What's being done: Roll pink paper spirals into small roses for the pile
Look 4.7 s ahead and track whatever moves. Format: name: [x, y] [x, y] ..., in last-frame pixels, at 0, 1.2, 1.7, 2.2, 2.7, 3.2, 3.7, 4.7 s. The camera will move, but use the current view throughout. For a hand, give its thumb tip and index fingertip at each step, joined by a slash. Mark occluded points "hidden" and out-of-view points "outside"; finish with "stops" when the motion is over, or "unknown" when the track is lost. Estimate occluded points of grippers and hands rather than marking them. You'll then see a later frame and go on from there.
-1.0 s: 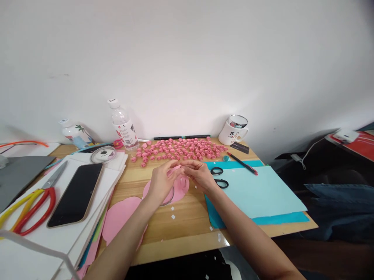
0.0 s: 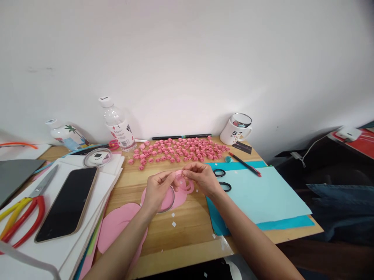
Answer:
pink paper spiral strip: [182, 180] [181, 181] [181, 187] [181, 184] [180, 182] stops
left hand: [177, 174]/[179, 185] [175, 172]/[176, 183] [177, 174]/[179, 183] [174, 173]/[176, 182] [175, 173]/[177, 182] [176, 174]/[178, 178] [178, 175]/[179, 175] [177, 174]/[178, 174]

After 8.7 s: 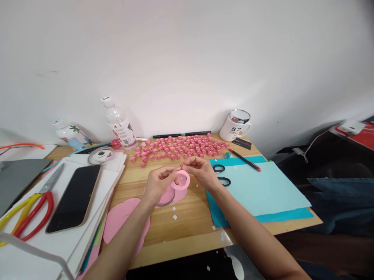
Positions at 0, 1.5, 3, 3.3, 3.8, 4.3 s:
pink paper spiral strip: [181, 177] [182, 175] [181, 173] [181, 173] [177, 172] [180, 167]
left hand: [181, 172]/[181, 170] [180, 172]/[181, 169] [181, 172]/[185, 177] [181, 174]/[184, 176] [173, 167]/[174, 166] [180, 173]/[180, 171]
right hand: [184, 168]/[185, 165] [183, 171]/[184, 166] [180, 176]/[184, 169] [177, 180]/[181, 171] [177, 179]/[178, 166] [185, 164]/[186, 154]

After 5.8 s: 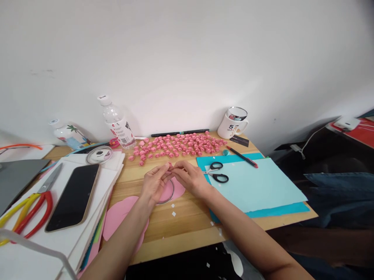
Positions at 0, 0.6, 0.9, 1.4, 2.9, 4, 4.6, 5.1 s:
left hand: [170, 165]/[169, 167] [174, 166]/[173, 164] [177, 169]/[177, 166] [178, 171]/[178, 167] [175, 168]/[174, 166] [174, 168]/[173, 165] stops
right hand: [176, 175]/[171, 173] [181, 166]/[178, 166] [179, 167]/[177, 164] [181, 166]/[179, 155] [174, 173]/[173, 160] [176, 171]/[177, 163] [172, 172]/[177, 169] [174, 169]/[174, 169]

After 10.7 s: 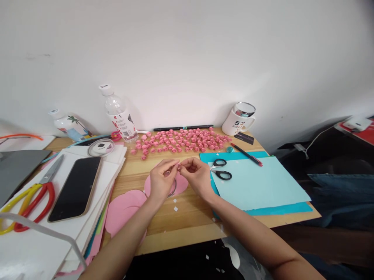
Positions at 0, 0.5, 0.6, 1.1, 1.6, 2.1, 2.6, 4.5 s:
pink paper spiral strip: [178, 165] [176, 162] [174, 162] [167, 157] [167, 155] [154, 153] [153, 152] [180, 170]
thin roll of tape: [167, 185] [167, 185] [167, 185] [167, 185] [166, 175] [163, 167] [162, 168] [171, 185]
left hand: [178, 166]/[182, 162] [175, 162]/[174, 156] [174, 160]/[172, 154] [167, 157]/[166, 151] [167, 158]/[169, 153] [154, 154]/[153, 147] [154, 156]/[153, 147] [180, 170]/[186, 168]
right hand: [179, 168]/[181, 166] [183, 161]/[182, 160] [182, 162]/[181, 160] [176, 191]/[171, 191] [178, 176]/[175, 175] [220, 166]/[207, 160] [224, 175]/[213, 165] [215, 168]/[211, 169]

